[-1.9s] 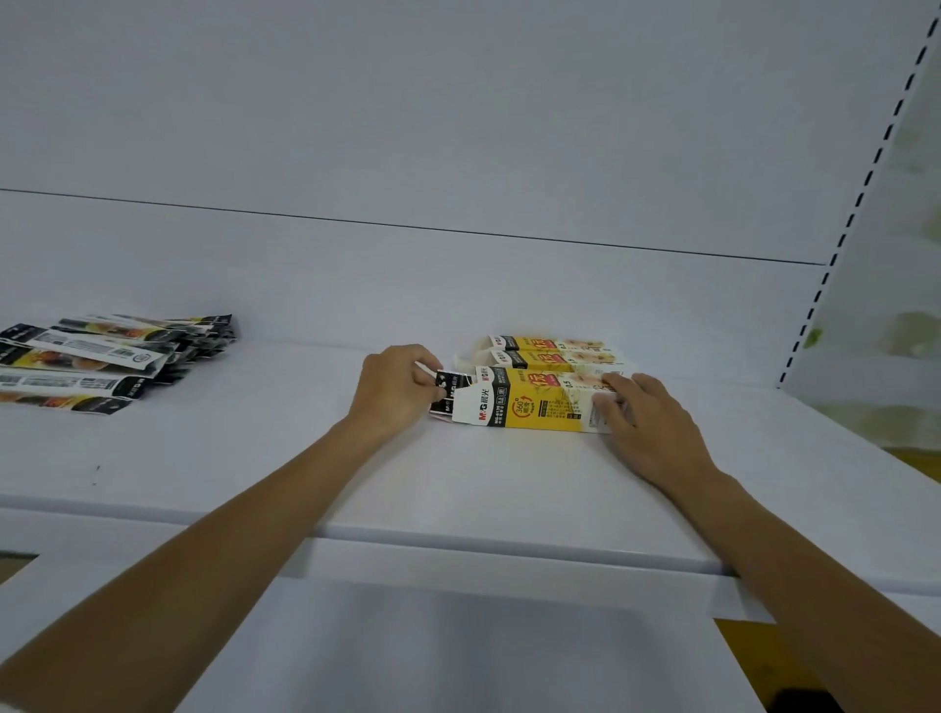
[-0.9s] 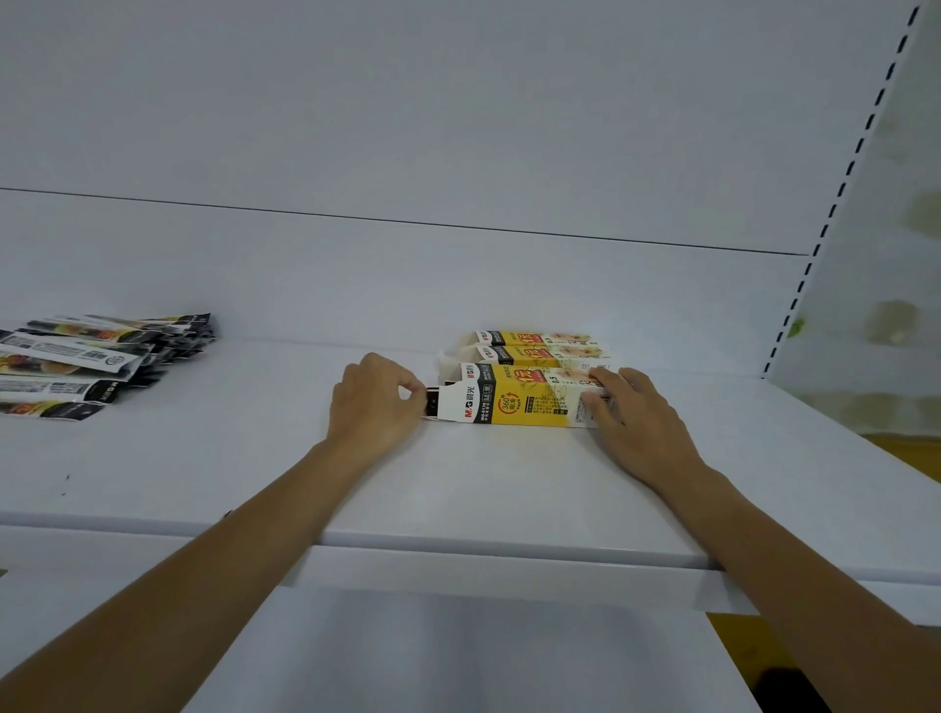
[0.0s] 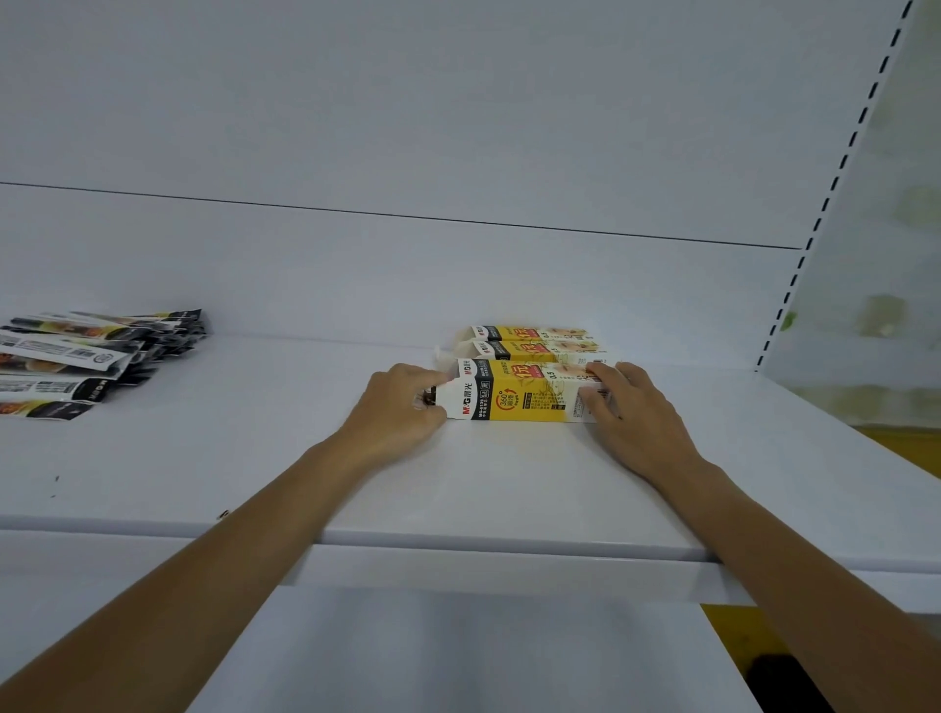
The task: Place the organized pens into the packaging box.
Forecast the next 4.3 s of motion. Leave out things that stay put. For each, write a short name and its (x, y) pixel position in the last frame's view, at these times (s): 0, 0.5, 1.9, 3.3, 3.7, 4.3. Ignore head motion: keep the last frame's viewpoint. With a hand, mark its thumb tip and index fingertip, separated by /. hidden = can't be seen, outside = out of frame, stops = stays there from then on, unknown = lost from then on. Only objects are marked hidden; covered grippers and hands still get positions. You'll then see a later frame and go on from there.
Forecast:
yellow and white packaging box: (519, 393) (521, 391) (555, 392) stops
bunch of black and white pen packets: hidden hidden hidden (26, 296) (50, 342) outside
left hand: (435, 404)/(459, 373) (417, 403)/(424, 381) (219, 383)/(236, 363) outside outside outside
right hand: (587, 384)/(589, 363) (587, 384)/(589, 361) (363, 297)/(382, 235) (45, 325)/(73, 318) (65, 346)/(98, 334) (37, 326)/(60, 316)

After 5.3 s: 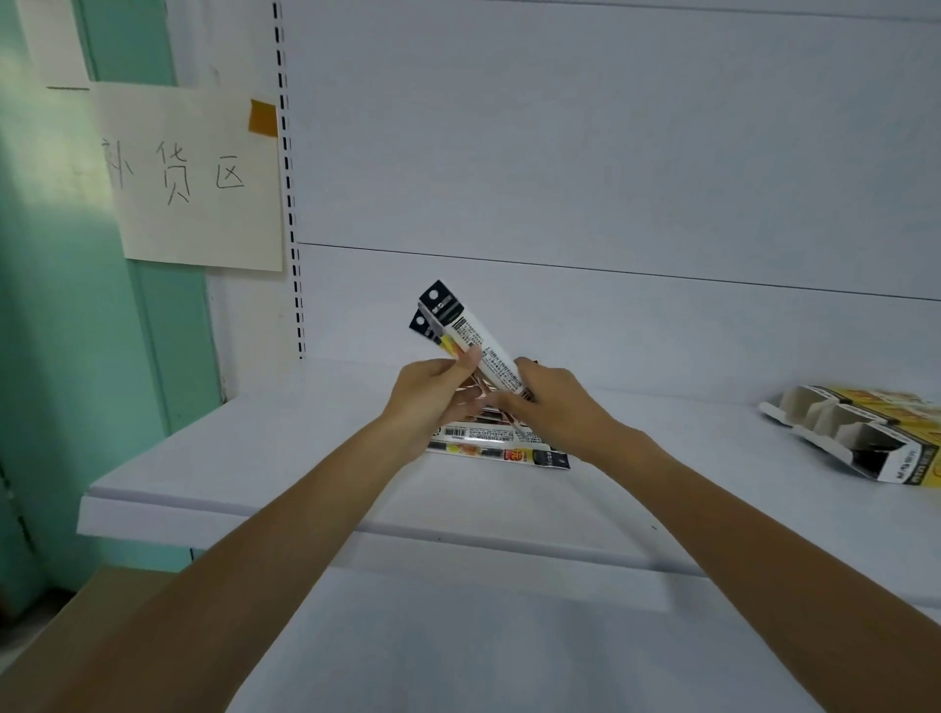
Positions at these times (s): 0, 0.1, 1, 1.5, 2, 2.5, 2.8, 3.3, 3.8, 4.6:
yellow and white packaging box: (907, 456) (907, 456) (907, 456) (907, 456) (864, 453) (855, 455) (850, 455) (838, 450) stops
bunch of black and white pen packets: (476, 347) (474, 363) (647, 428) (805, 432) (824, 435) (850, 446) (881, 443) (848, 443) (897, 463) hidden
left hand: (481, 348)/(491, 368) (472, 356)/(485, 375) (608, 451)/(599, 431) (825, 439)/(762, 417) (824, 425)/(803, 403) (854, 439)/(839, 419) (884, 447)/(872, 414) (842, 464)/(814, 432) (928, 494)/(897, 460) (916, 489)/(884, 447)
right hand: (485, 388)/(499, 380) (482, 404)/(493, 383) (677, 433)/(680, 425) (934, 426)/(886, 390) outside outside outside outside outside outside

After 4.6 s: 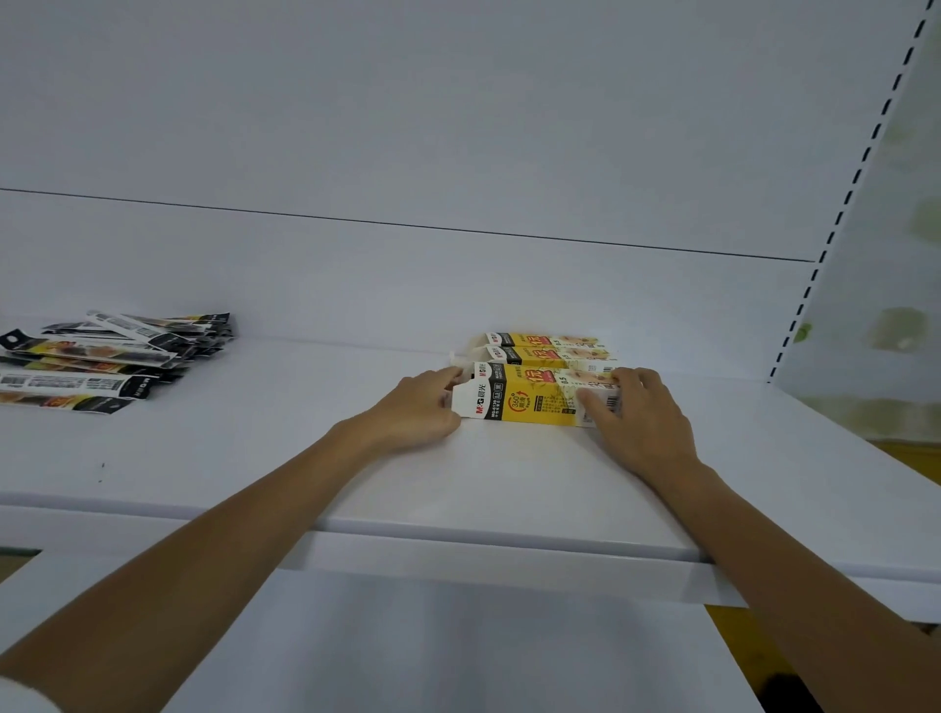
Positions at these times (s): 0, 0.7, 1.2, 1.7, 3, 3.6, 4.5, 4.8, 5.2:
yellow and white packaging box: (534, 395) (538, 392) (569, 395) stops
bunch of black and white pen packets: hidden hidden hidden hidden (43, 352) (49, 359) (89, 329) (78, 339) (83, 325)
left hand: (450, 421)/(478, 385) (448, 414)/(454, 401) (237, 371)/(250, 340) outside outside outside outside outside/(12, 330) outside
right hand: (586, 388)/(610, 373) (590, 387)/(623, 382) (346, 290)/(363, 233) (161, 315)/(178, 269) outside/(3, 258) (53, 329)/(37, 327) (78, 350)/(100, 327) (80, 363)/(81, 351) (79, 350)/(93, 339)

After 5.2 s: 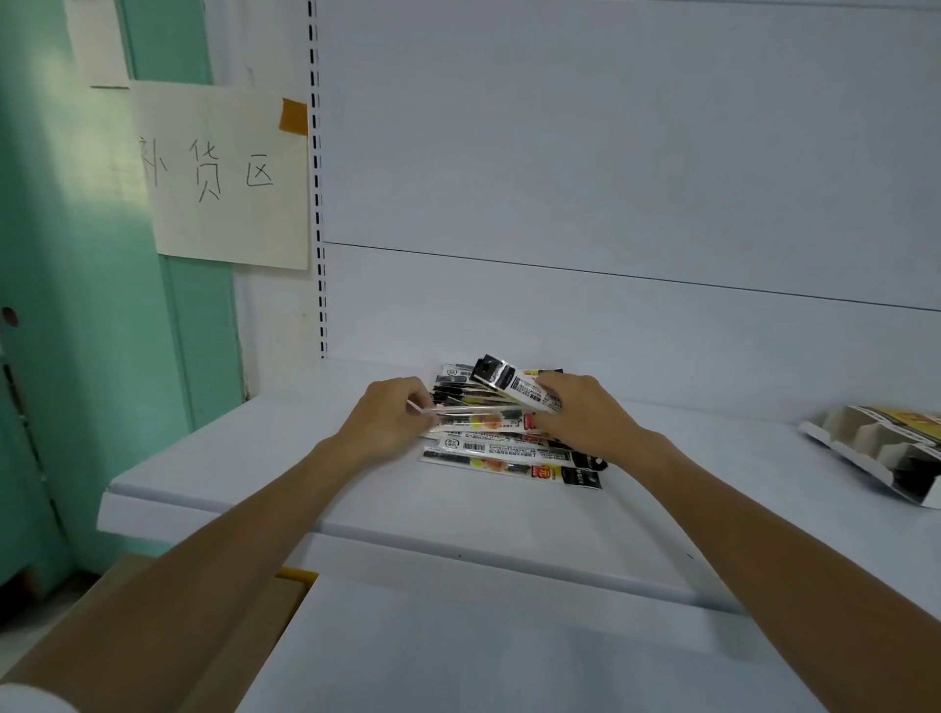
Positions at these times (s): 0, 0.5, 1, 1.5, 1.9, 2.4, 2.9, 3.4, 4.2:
yellow and white packaging box: (922, 476) (922, 476) (922, 476) (922, 476) (922, 476) (922, 476) (922, 476) (879, 471) (876, 475)
bunch of black and white pen packets: (528, 390) (518, 368) (541, 362) (535, 382) (599, 422) (777, 426) (918, 466) (893, 463) (922, 461)
left hand: (436, 413)/(431, 412) (496, 434)/(491, 417) (505, 406)/(498, 409) (523, 402)/(523, 362) (586, 430)/(578, 406) (728, 433)/(715, 433) (894, 472)/(880, 442) (894, 461)/(852, 451) (925, 461)/(913, 452)
right hand: (530, 414)/(531, 402) (491, 365)/(513, 376) (544, 345)/(546, 366) (528, 405)/(533, 388) (613, 445)/(602, 413) (833, 417)/(813, 392) outside outside outside

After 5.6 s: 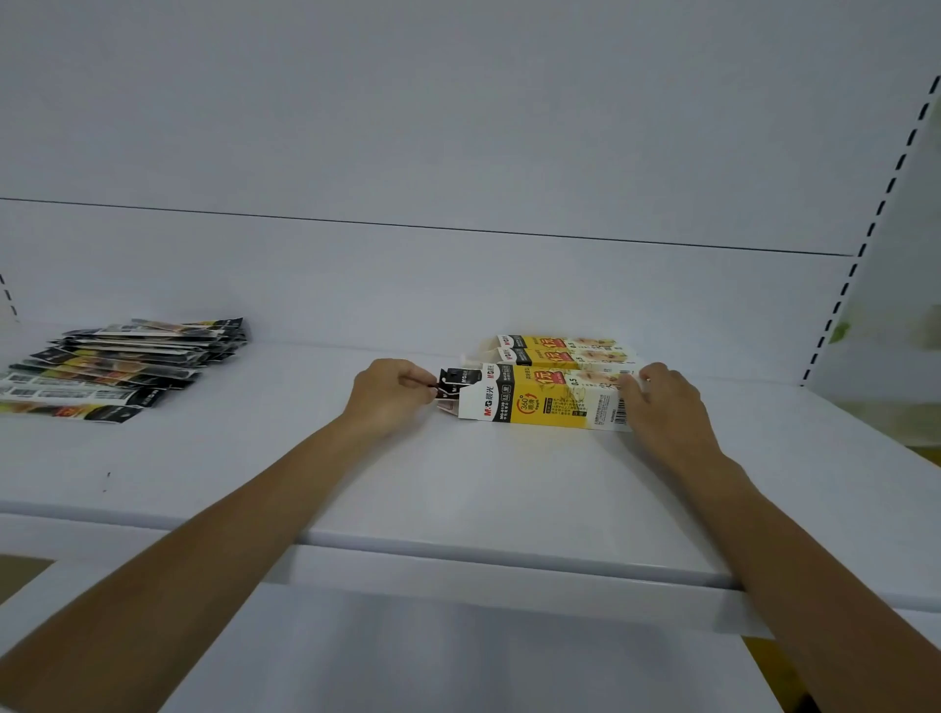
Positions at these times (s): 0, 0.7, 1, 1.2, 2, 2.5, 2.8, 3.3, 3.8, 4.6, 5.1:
yellow and white packaging box: (541, 398) (540, 396) (540, 397) (541, 398) (545, 399) (545, 399) (549, 398) (550, 399) (554, 395) (573, 400) (573, 400)
left hand: (428, 389)/(432, 377) (444, 375)/(446, 373) (471, 381)/(476, 388) (473, 373)/(477, 378) (489, 378)/(495, 394) (496, 401)/(511, 401) (488, 410)/(504, 380) (496, 437)/(508, 422) (437, 400)/(467, 383) outside (14, 361)/(30, 343)
right hand: (626, 372)/(638, 384) (626, 374)/(638, 393) (626, 373)/(630, 386) (627, 373)/(629, 382) (631, 375)/(630, 383) (634, 374)/(634, 381) (645, 377)/(643, 401) (616, 370)/(640, 382) (617, 366)/(655, 378) (167, 336)/(200, 315) (113, 383)/(147, 371)

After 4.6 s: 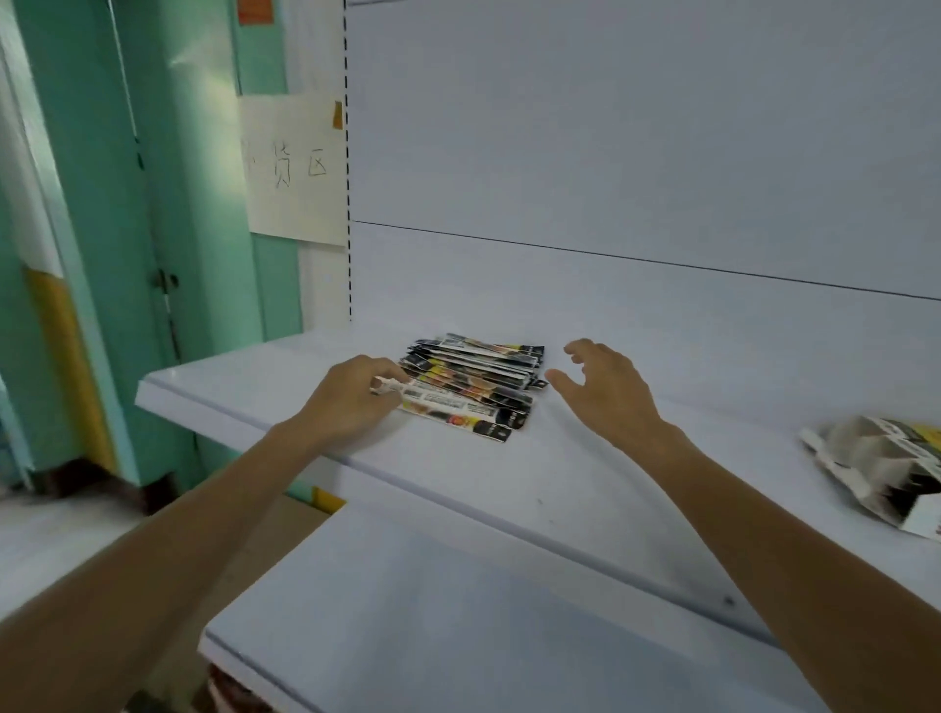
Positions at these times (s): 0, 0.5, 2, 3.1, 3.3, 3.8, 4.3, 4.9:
yellow and white packaging box: (917, 501) (917, 501) (917, 501) (917, 501) (917, 501) (917, 501) (917, 501) outside
bunch of black and white pen packets: hidden (464, 376) (461, 319) (475, 354) (511, 377) (756, 432) (936, 509) (818, 458)
left hand: (401, 391)/(412, 380) (404, 364)/(408, 349) (419, 335)/(423, 339) (468, 358)/(471, 325) (503, 388)/(521, 351) (702, 419)/(698, 409) outside/(891, 485) (773, 451)/(797, 435)
right hand: (549, 367)/(565, 348) (481, 399)/(496, 391) (545, 335)/(552, 349) (501, 358)/(503, 346) (532, 376)/(532, 365) (770, 468)/(779, 387) outside outside

